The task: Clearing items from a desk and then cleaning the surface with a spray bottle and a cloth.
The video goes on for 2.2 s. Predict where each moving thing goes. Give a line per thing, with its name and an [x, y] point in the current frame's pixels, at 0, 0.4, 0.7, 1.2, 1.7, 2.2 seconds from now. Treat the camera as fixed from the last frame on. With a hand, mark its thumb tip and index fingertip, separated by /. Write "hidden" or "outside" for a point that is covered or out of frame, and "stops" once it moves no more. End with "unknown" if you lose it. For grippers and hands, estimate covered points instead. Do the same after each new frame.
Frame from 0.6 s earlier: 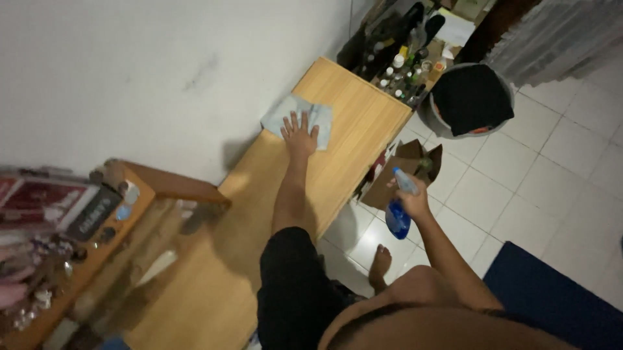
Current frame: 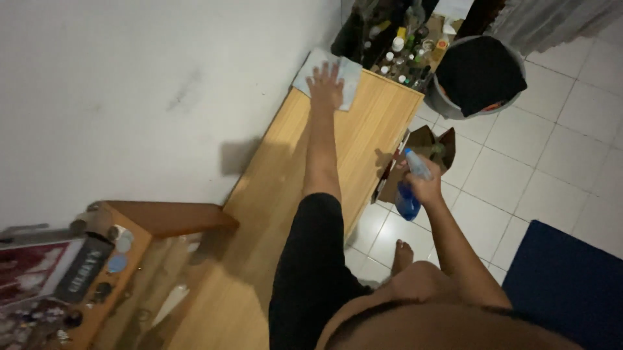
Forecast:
light blue cloth: [328, 79] [373, 123] [327, 185] [331, 207] [337, 213] [361, 177]
blue spray bottle: [410, 191] [399, 222] [400, 246] [423, 227] [451, 225] [439, 231]
left hand: [341, 79]/[335, 63] [387, 159]/[397, 143] [351, 220]/[354, 199] [350, 235]/[339, 209] [350, 229]/[345, 216] [365, 185]/[352, 176]
right hand: [407, 177]/[402, 164] [394, 205]/[392, 191] [395, 220]/[392, 204] [405, 205]/[400, 193] [434, 211]/[428, 197] [427, 214]/[411, 175]

